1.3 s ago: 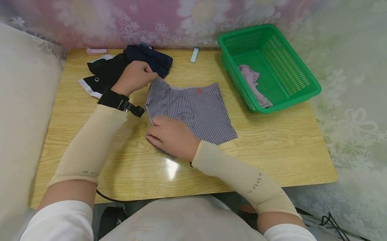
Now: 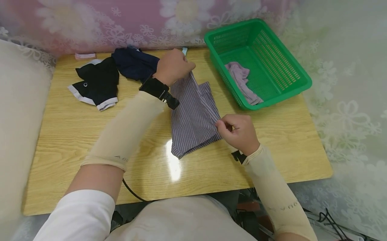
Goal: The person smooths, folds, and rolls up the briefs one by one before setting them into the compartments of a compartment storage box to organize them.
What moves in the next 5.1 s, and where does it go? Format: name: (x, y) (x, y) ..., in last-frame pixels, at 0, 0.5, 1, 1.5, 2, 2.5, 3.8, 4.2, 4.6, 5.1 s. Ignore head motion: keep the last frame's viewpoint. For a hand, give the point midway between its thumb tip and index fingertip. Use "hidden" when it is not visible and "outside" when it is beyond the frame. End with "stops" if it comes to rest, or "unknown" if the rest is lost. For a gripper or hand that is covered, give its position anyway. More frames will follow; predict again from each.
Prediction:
gray striped boxer briefs: (193, 118) (198, 119) (199, 120) (198, 118) (196, 118) (196, 116) (197, 112) stops
left hand: (189, 69) (201, 75) (204, 83) (192, 85) (185, 120) (192, 145) (185, 125) (185, 119) stops
right hand: (222, 126) (230, 130) (230, 133) (225, 126) (215, 131) (214, 138) (214, 130) (213, 128) (218, 123) (220, 123)

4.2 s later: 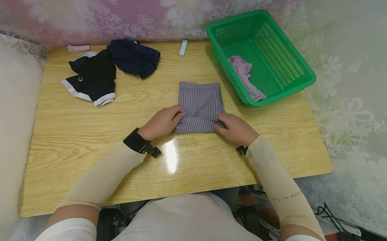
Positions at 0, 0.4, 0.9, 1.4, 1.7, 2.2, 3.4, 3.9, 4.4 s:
left hand: (187, 116) (186, 114) (186, 117) (188, 130) (188, 130) (184, 127) (181, 103) (187, 119) (184, 116)
right hand: (216, 126) (220, 120) (223, 120) (220, 129) (220, 128) (220, 125) (220, 110) (217, 121) (219, 117)

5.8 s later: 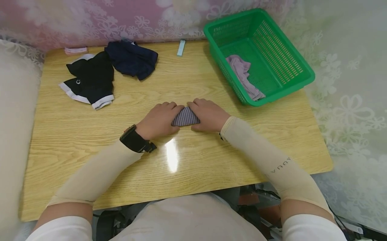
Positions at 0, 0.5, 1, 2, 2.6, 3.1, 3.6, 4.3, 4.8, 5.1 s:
gray striped boxer briefs: (186, 117) (184, 123) (187, 114) (259, 54) (256, 72) (257, 77) stops
left hand: (185, 118) (182, 125) (186, 115) (179, 102) (174, 104) (171, 104) (159, 94) (153, 85) stops
right hand: (192, 117) (191, 123) (194, 118) (263, 59) (260, 72) (261, 72) (258, 51) (209, 87) (201, 98) (202, 102)

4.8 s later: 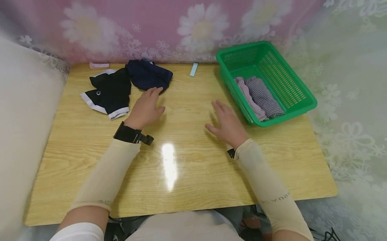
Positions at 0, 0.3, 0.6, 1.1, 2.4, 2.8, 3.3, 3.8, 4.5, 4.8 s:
navy blue boxer briefs: (149, 76) (149, 76) (149, 76) (158, 89) (165, 119) (166, 120) (173, 135) (186, 138) (188, 123) (185, 121)
left hand: (166, 98) (165, 99) (163, 96) (164, 106) (175, 124) (177, 111) (180, 113) (179, 129) (162, 113) (151, 105)
right hand: (212, 114) (212, 117) (213, 120) (212, 125) (211, 129) (208, 125) (198, 125) (205, 120) (222, 106) (230, 103)

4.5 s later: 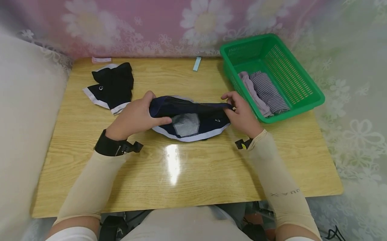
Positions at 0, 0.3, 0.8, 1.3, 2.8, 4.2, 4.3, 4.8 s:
navy blue boxer briefs: (190, 119) (187, 117) (190, 112) (180, 119) (184, 124) stops
left hand: (164, 109) (153, 100) (147, 102) (157, 107) (148, 100) (149, 99) (148, 102) (140, 136)
right hand: (225, 102) (233, 99) (244, 99) (208, 120) (230, 96) (226, 101) (225, 108) (225, 132)

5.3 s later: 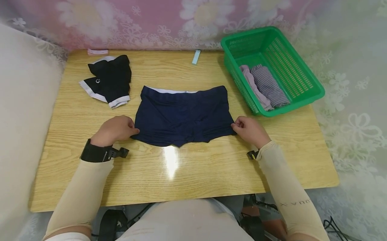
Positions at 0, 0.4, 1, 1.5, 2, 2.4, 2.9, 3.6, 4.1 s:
navy blue boxer briefs: (183, 117) (184, 117) (184, 117) (183, 117) (185, 114) (186, 115) (186, 116) (189, 116) (199, 112)
left hand: (139, 133) (140, 119) (150, 97) (147, 95) (146, 92) (144, 98) (144, 99) (147, 96) (168, 80)
right hand: (236, 128) (238, 126) (237, 131) (233, 124) (163, 137) (138, 135) (139, 137) (153, 139) (199, 129)

